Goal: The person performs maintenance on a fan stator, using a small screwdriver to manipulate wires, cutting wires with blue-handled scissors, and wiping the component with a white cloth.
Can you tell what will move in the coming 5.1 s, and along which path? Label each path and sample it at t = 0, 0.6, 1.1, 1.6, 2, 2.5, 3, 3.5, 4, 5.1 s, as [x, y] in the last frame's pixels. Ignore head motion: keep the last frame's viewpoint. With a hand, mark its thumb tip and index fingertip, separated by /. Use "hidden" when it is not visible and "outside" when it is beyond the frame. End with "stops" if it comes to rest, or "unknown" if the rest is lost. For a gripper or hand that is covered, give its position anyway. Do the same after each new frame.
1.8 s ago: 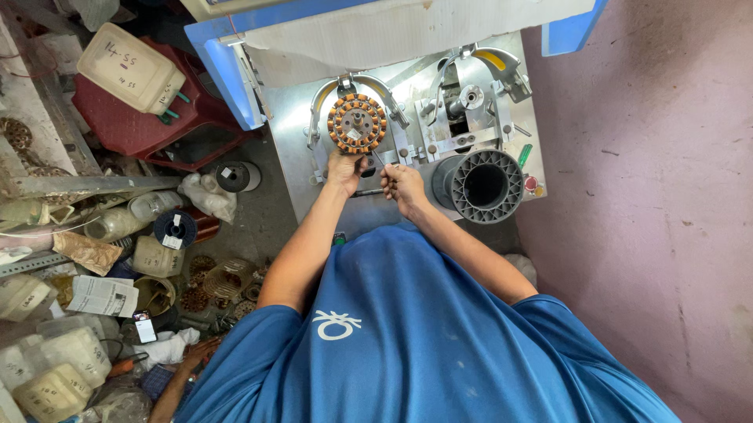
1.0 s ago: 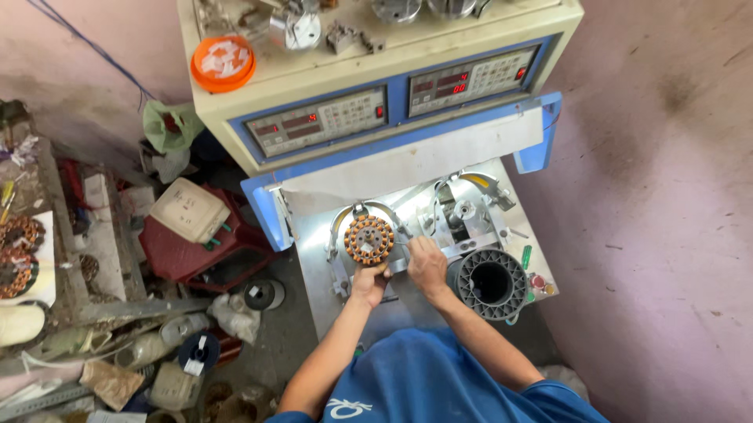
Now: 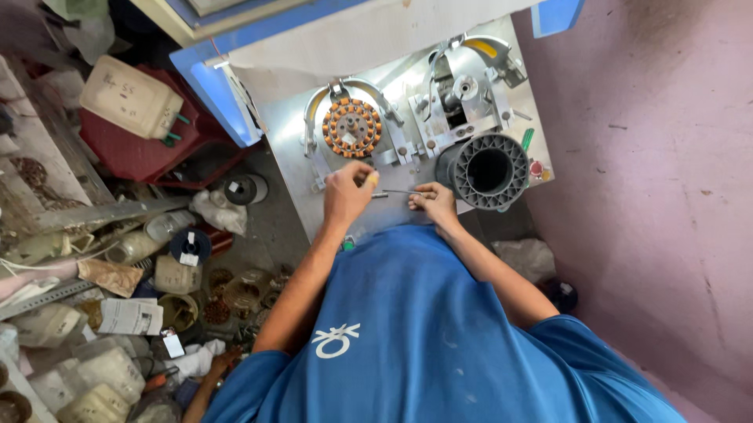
copper-wound fan stator: [352, 127] [358, 132] [457, 176] [489, 188] [495, 187] [504, 177] [541, 189] [514, 192] [590, 206] [506, 195]
dark grey plastic spool: [488, 172] [488, 172] [474, 188] [454, 196] [467, 190] stops
left hand: [374, 174]/[369, 170] [363, 125]/[357, 125] [443, 192]/[440, 181] [455, 204]/[467, 198] [449, 204]/[466, 173] [474, 198]/[475, 191] [504, 211]/[509, 169] [477, 192]/[472, 189] [475, 202]/[477, 199] [438, 212]/[440, 203]
right hand: [415, 194]/[415, 187] [493, 226]/[488, 223] [479, 210]/[481, 205] [484, 222]/[470, 221] [478, 222]/[498, 205] [472, 206]/[485, 192] [587, 198]/[601, 194] [429, 308]/[431, 296] [492, 267]/[546, 182] [455, 236]/[483, 173]

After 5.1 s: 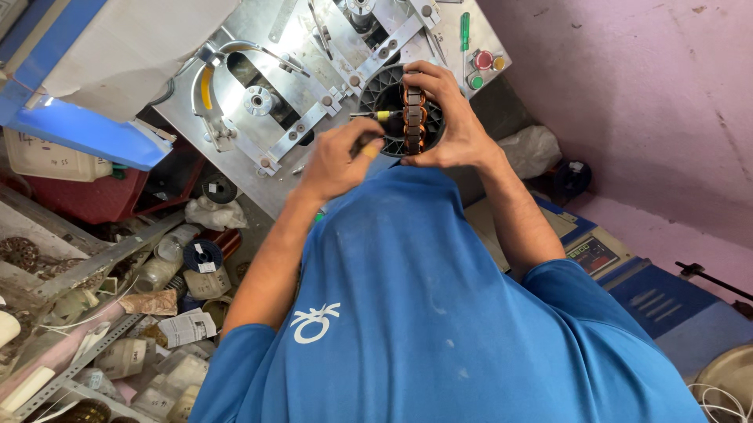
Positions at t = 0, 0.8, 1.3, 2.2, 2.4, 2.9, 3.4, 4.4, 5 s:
copper-wound fan stator: [413, 115] [398, 110] [400, 108] [392, 101] [394, 96] [408, 102] [407, 106] [416, 95] [412, 95]
left hand: [378, 144]/[377, 133] [383, 114]/[376, 74] [382, 112]/[379, 104] [355, 131]/[360, 126] [365, 116]/[369, 111] [372, 118]/[371, 114] [369, 116]/[369, 110] [415, 111]/[410, 100] [415, 109]/[406, 104]
right hand: [407, 163]/[407, 79] [407, 121]/[421, 82] [410, 108]/[417, 105] [372, 176]/[366, 173] [399, 130]/[403, 125] [426, 107]/[432, 102] [428, 99]/[433, 93] [451, 78]/[467, 63] [450, 78]/[473, 62]

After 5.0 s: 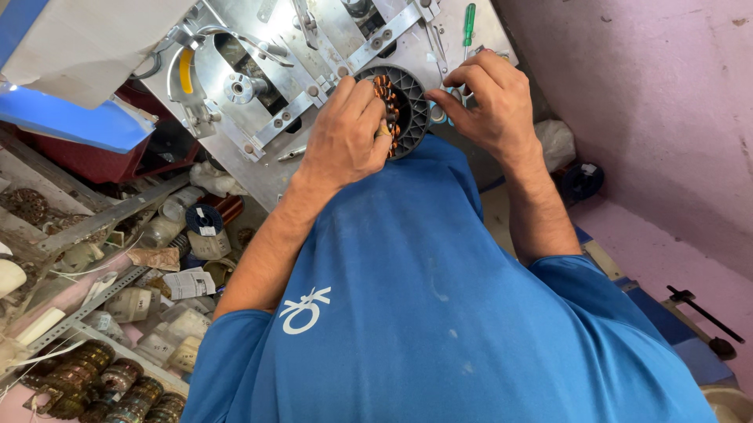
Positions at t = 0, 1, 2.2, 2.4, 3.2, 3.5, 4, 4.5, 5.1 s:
copper-wound fan stator: [381, 113] [380, 117] [382, 121] [381, 116] [382, 121] [381, 119] [382, 131] [383, 131] [369, 120]
left hand: [384, 128]/[374, 122] [380, 125]/[379, 118] [383, 128]/[382, 119] [382, 127]/[382, 118] [383, 128]/[384, 117] [382, 127]/[380, 116] [386, 119]/[382, 108] [385, 112]/[383, 97] [330, 105]/[328, 102]
right hand: [428, 94]/[452, 81] [397, 117]/[401, 110] [402, 123]/[410, 119] [399, 121]/[404, 118] [401, 128]/[407, 122] [399, 129]/[406, 121] [418, 104]/[426, 101] [398, 116]/[388, 103] [382, 114]/[386, 106]

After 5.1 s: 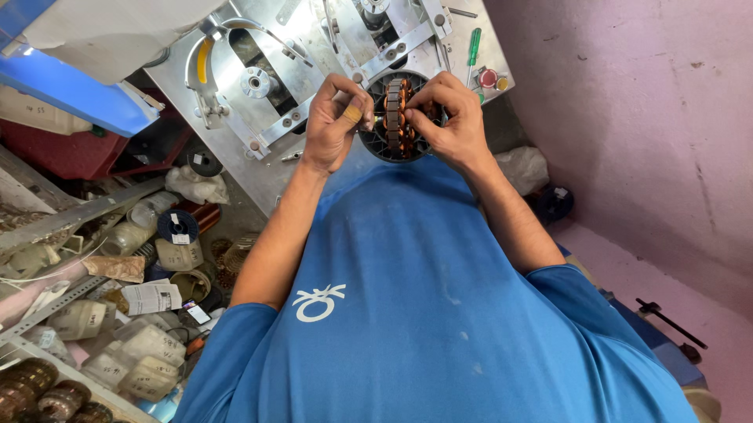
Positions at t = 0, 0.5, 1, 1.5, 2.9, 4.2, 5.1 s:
copper-wound fan stator: [397, 118] [408, 117] [424, 108] [418, 114] [418, 118] [417, 107] [417, 117]
left hand: [363, 100]/[360, 98] [387, 132]/[386, 125] [360, 151]/[358, 149] [355, 146]/[357, 140] [430, 128]/[436, 102] [419, 119]/[412, 115] [415, 121]/[414, 114]
right hand: [408, 114]/[413, 107] [408, 162]/[444, 88] [413, 142]/[482, 81] [383, 167]/[379, 165] [486, 100]/[493, 92] [481, 114]/[479, 100] [431, 130]/[435, 124]

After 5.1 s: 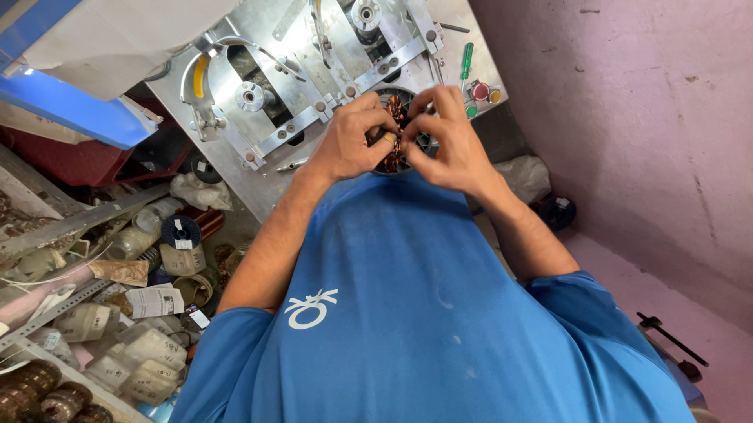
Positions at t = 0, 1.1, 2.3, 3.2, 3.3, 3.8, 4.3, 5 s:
blue-handled scissors: [438, 75] [438, 75] [438, 75] [438, 75] [438, 75] [438, 75] [438, 75] [445, 101]
left hand: [392, 135]/[391, 128] [392, 136]/[390, 129] [393, 135]/[391, 127] [404, 100]/[405, 91] [409, 102]/[408, 92] [374, 103]/[375, 98] [340, 103]/[342, 102] [369, 126]/[367, 118]
right hand: [407, 144]/[411, 138] [408, 145]/[410, 138] [407, 152]/[408, 143] [409, 142]/[405, 136] [409, 129]/[406, 118] [392, 121]/[402, 104] [401, 125]/[414, 122] [442, 123]/[451, 122]

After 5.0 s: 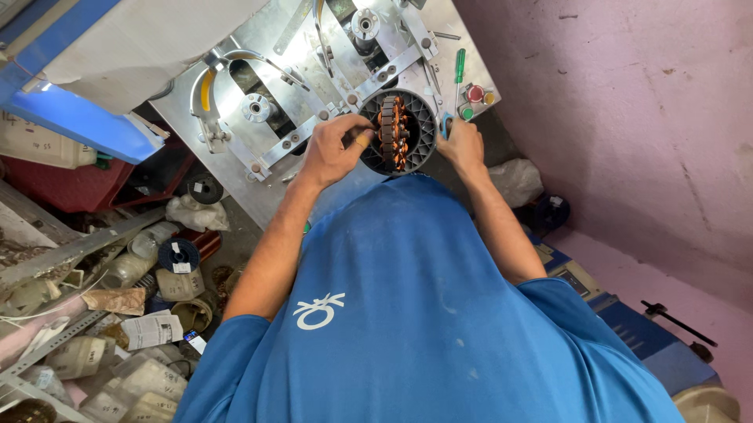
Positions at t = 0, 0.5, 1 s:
copper-wound fan stator: [392, 132] [413, 129] [420, 124]
blue-handled scissors: [441, 108] [466, 114] [504, 178]
left hand: [370, 133]/[368, 125] [340, 113]/[330, 103] [439, 162]/[431, 88]
right hand: [439, 130]/[448, 129] [456, 143]/[467, 139] [470, 214]/[463, 204]

